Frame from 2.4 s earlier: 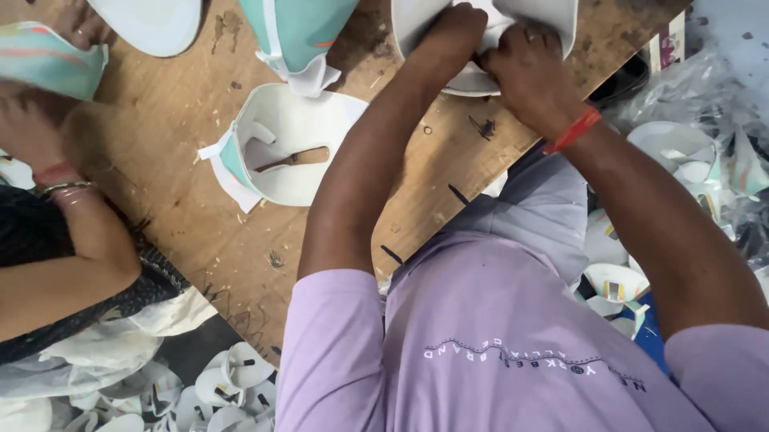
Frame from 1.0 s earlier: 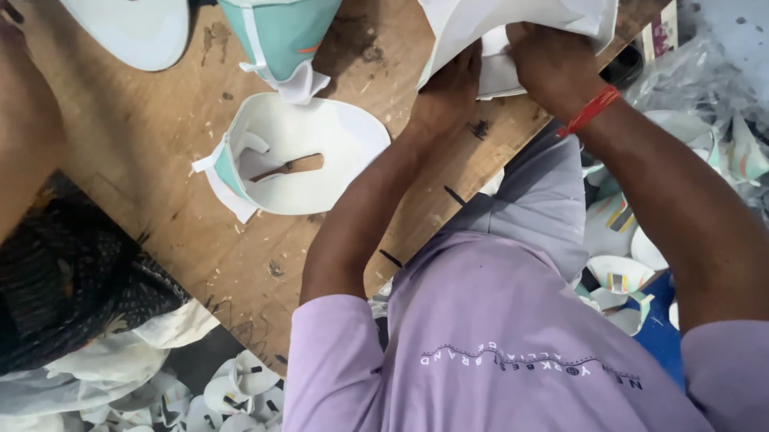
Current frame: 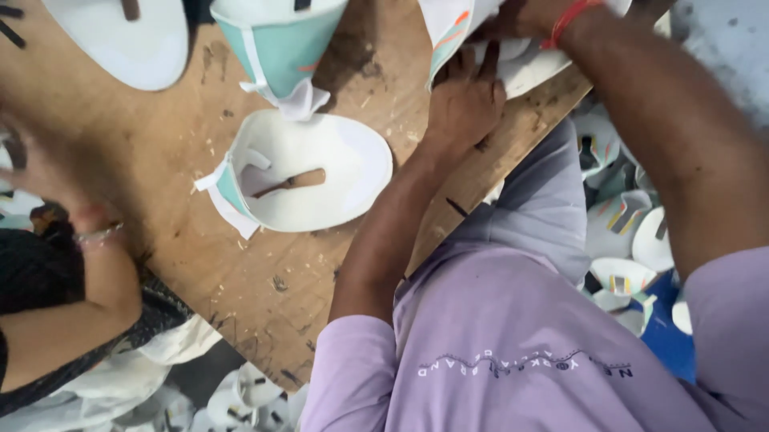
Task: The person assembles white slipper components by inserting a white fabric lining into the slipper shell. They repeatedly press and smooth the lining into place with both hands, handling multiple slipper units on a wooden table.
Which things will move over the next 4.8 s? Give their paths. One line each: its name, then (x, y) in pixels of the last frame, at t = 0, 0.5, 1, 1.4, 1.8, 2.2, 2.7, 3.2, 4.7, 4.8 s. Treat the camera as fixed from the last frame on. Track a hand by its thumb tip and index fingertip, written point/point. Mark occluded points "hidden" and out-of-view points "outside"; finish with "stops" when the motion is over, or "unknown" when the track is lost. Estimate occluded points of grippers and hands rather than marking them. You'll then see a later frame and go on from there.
white and mint slipper upper: (511, 30) (554, 24) (519, 60) (541, 37) (488, 46) (509, 60) (505, 62) (516, 105) (455, 58) (454, 62)
left hand: (499, 80)/(493, 40) (510, 89)/(505, 64) (512, 91)/(503, 67) (509, 83)/(504, 59) (503, 62)/(513, 45) (495, 88)/(501, 72) (485, 74)/(495, 49) (478, 55)/(506, 53) (475, 58)/(483, 30) (459, 69)/(478, 30)

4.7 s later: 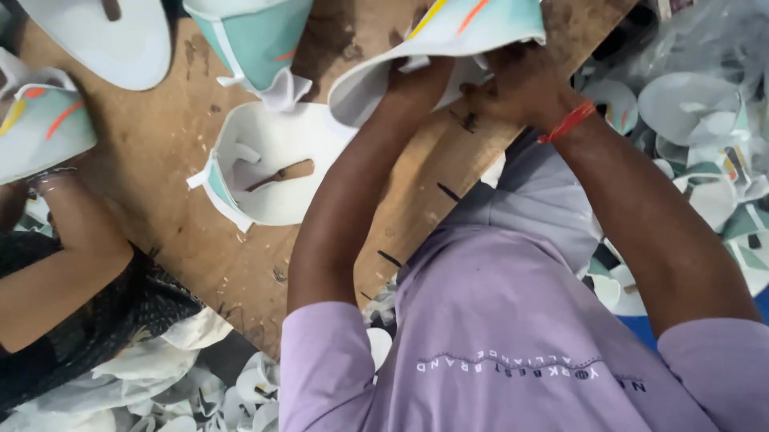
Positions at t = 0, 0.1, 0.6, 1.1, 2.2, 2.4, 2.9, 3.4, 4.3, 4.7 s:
white and mint slipper upper: (439, 42) (438, 46) (445, 58) (465, 47) (439, 72) (443, 60) (504, 46) (518, 40) (526, 48) (527, 47)
left hand: (461, 39)/(468, 7) (445, 52)/(462, 8) (462, 66)/(469, 35) (467, 58)/(474, 22) (483, 137)/(484, 103) (491, 129)/(493, 87) (473, 77)/(457, 26) (462, 92)/(457, 43) (439, 55)/(448, 26) (440, 64)/(450, 32)
right hand: (469, 88)/(475, 45) (475, 79)/(475, 35) (475, 72)/(469, 49) (501, 59)/(503, 35) (444, 111)/(432, 82) (475, 88)/(475, 65) (454, 163)/(456, 160) (472, 49)/(462, 31) (437, 68)/(448, 32) (436, 73)/(443, 31)

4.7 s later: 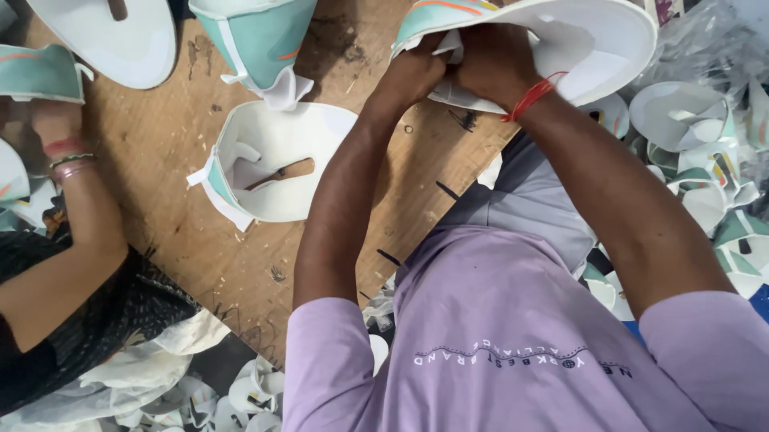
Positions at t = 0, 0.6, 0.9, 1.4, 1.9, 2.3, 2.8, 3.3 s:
white and mint slipper upper: (529, 42) (523, 31) (525, 63) (526, 69) (511, 68) (524, 47) (740, 155) hidden
white and mint slipper upper: (254, 42) (254, 42) (254, 42) (254, 42) (254, 42) (254, 42) (254, 19) (313, 1)
left hand: (442, 59)/(452, 27) (445, 86)/(453, 67) (473, 92)/(471, 72) (488, 135)/(483, 76) (494, 162)/(470, 146) (453, 66)/(457, 29) outside (270, 37)/(217, 11)
right hand: (439, 67)/(446, 25) (470, 46)/(468, 22) (490, 72)/(478, 45) (504, 133)/(480, 114) (463, 105)/(454, 80) (448, 126)/(444, 106) (431, 157)/(419, 144) (436, 138)/(447, 82)

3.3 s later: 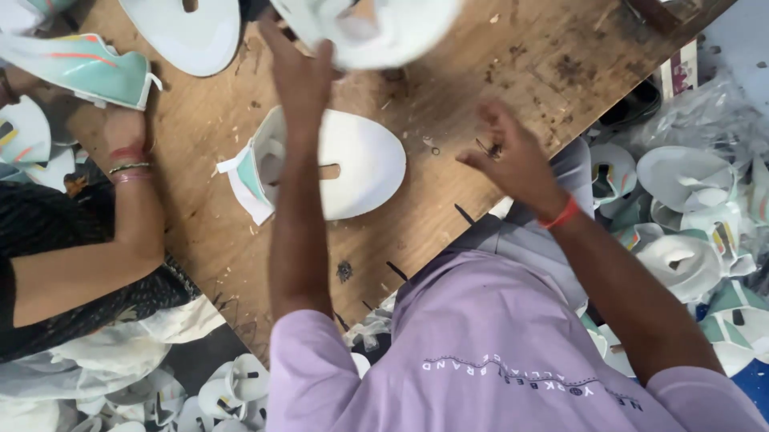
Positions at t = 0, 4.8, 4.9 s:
white and mint slipper upper: (367, 22) (521, 75) (522, 77)
left hand: (325, 46)/(282, 16) (494, 79)/(498, 60) (499, 79)/(503, 60)

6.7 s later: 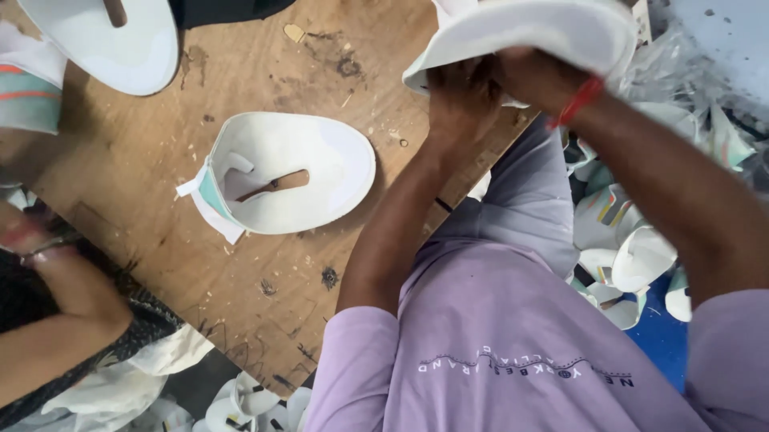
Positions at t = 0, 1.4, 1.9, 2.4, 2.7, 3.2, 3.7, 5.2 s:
white and mint slipper upper: (529, 34) (468, 61) (451, 64) (463, 58) (495, 56) (505, 84) (509, 82) (380, 80)
left hand: (496, 81)/(492, 51) (455, 72)/(455, 57) (439, 53)/(444, 48) (457, 54)/(458, 42) (467, 70)/(468, 67) (478, 109)/(482, 84) (507, 82)/(518, 48) (431, 63)/(441, 45)
right hand: (479, 54)/(473, 36) (493, 90)/(490, 49) (485, 84)/(475, 51) (493, 88)/(481, 52) (486, 90)/(499, 41) (496, 83)/(487, 51) (479, 81)/(476, 49) (454, 72)/(449, 56)

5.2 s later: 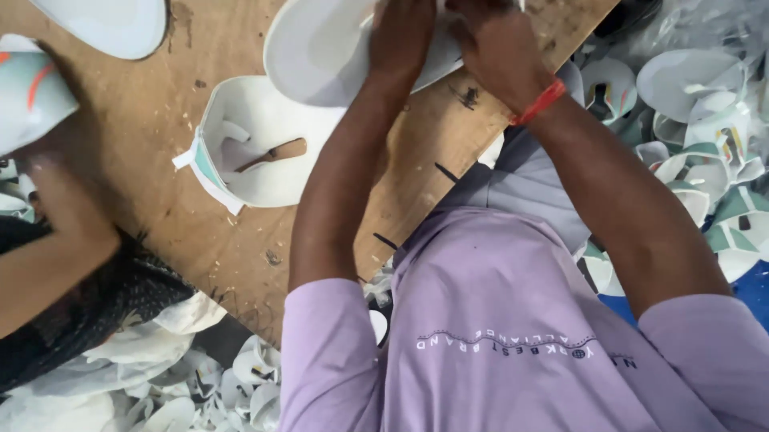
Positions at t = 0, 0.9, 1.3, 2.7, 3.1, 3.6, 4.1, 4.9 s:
white and mint slipper upper: (379, 42) (422, 34) (417, 35) (456, 7) (513, 11) (529, 6) (531, 11) (536, 28)
left hand: (437, 19)/outside (464, 15)/outside (451, 5)/outside (487, 51)/(486, 23) (476, 57)/outside (444, 48)/outside (441, 48)/(452, 7) (487, 121)/(473, 33)
right hand: (460, 30)/(455, 12) (487, 26)/(480, 11) (500, 45)/(487, 10) unknown

